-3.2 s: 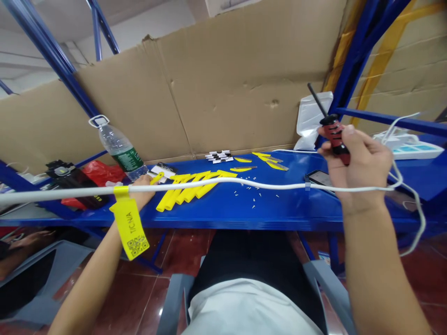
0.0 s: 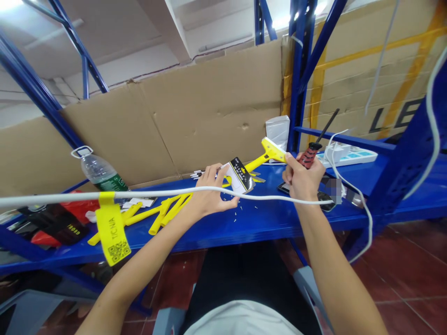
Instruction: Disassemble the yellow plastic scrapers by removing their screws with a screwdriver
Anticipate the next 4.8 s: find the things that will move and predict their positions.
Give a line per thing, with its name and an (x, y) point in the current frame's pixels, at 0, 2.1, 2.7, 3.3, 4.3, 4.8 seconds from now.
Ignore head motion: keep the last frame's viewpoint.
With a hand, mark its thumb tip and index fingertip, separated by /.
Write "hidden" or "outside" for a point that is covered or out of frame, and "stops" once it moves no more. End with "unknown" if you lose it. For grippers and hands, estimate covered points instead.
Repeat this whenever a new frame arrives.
red and black screwdriver: (312, 152) (304, 150) (272, 159) (274, 155) (262, 172) (258, 172)
yellow plastic scraper: (263, 158) (250, 171) (232, 185) (217, 183) (200, 189) (204, 184)
black and white packaging card: (239, 177) (126, 201) (141, 200) stops
left hand: (236, 197)/(232, 167) (149, 208)/(150, 209) (217, 197)/(216, 187) (226, 170)/(228, 171) (210, 178)/(211, 180) (214, 172)/(217, 173)
right hand: (282, 152)/(298, 160) (274, 153)/(289, 159) (248, 167)/(263, 168) (269, 154)/(274, 164) (253, 171)/(262, 168) (253, 170)/(259, 169)

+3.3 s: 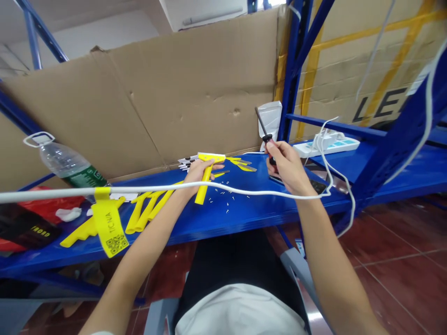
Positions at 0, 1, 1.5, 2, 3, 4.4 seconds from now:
red and black screwdriver: (268, 142) (255, 160) (251, 160) (252, 163) (244, 168) (243, 167)
yellow plastic scraper: (207, 174) (189, 180) (193, 175) (207, 180) stops
left hand: (216, 159)/(219, 160) (199, 168)/(201, 171) (204, 162)/(207, 163) (218, 166)/(222, 167) (217, 169)/(221, 171) (216, 169)/(220, 171)
right hand: (263, 141)/(267, 152) (246, 160)/(255, 156) (245, 159)/(251, 158) (245, 162)/(252, 161) (241, 164)/(247, 156) (239, 164)/(248, 155)

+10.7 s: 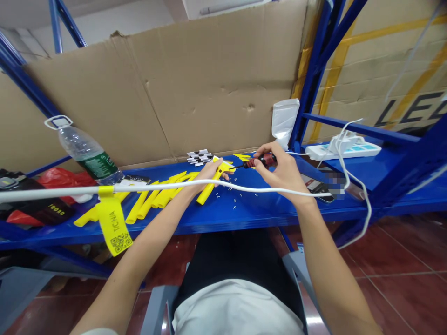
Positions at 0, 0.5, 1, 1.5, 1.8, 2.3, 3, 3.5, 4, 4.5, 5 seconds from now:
red and black screwdriver: (255, 163) (254, 162) (254, 162) (254, 162) (254, 163) (259, 159) (259, 159) (314, 147) (283, 151) (262, 157) (260, 157)
yellow plastic scraper: (214, 180) (214, 180) (214, 181) (214, 181) (214, 181) (215, 181) (219, 181) (247, 185) (226, 175) (223, 177) (223, 177)
left hand: (224, 158)/(230, 169) (223, 158)/(231, 167) (224, 158)/(230, 171) (223, 158)/(230, 170) (223, 159)/(230, 173) (227, 167)/(235, 174) (236, 169)/(234, 172) (259, 188)/(266, 181) (245, 169)/(240, 172) (238, 167)/(237, 169) (237, 167)/(237, 170)
right hand: (256, 160)/(258, 157) (253, 159)/(255, 158) (253, 160)/(255, 157) (254, 159)/(260, 153) (251, 162)/(253, 161) (259, 154)/(263, 154) (260, 154)/(264, 153) (317, 136)/(329, 138) (286, 144)/(292, 145) (262, 152)/(267, 152) (260, 153)/(263, 153)

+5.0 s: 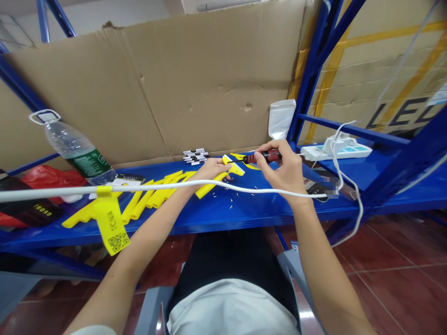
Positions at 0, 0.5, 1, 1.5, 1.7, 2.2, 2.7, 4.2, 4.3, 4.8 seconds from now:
right hand: (257, 153)/(260, 153) (255, 157)/(258, 156) (256, 156)/(258, 155) (254, 154)/(258, 158) (260, 154)/(262, 152) (256, 155)/(262, 151) (255, 155)/(263, 149) (252, 157)/(263, 146) stops

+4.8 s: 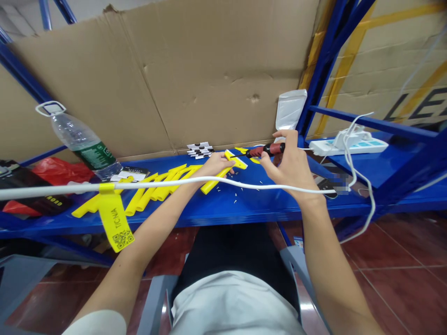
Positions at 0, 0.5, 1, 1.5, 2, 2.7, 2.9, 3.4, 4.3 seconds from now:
red and black screwdriver: (260, 152) (260, 152) (261, 154) (262, 151) (263, 152) (263, 152) (263, 151) (272, 146) (301, 136)
yellow plastic scraper: (223, 172) (223, 174) (224, 174) (225, 174) (225, 175) (225, 175) (225, 175) (225, 174) (231, 168)
right hand: (257, 152)/(270, 137) (261, 152)/(264, 146) (259, 153)/(267, 135) (261, 149)/(267, 141) (263, 149)/(269, 139) (260, 151)/(265, 146) (260, 150)/(268, 141) (275, 142)/(280, 138) (306, 129)/(314, 126)

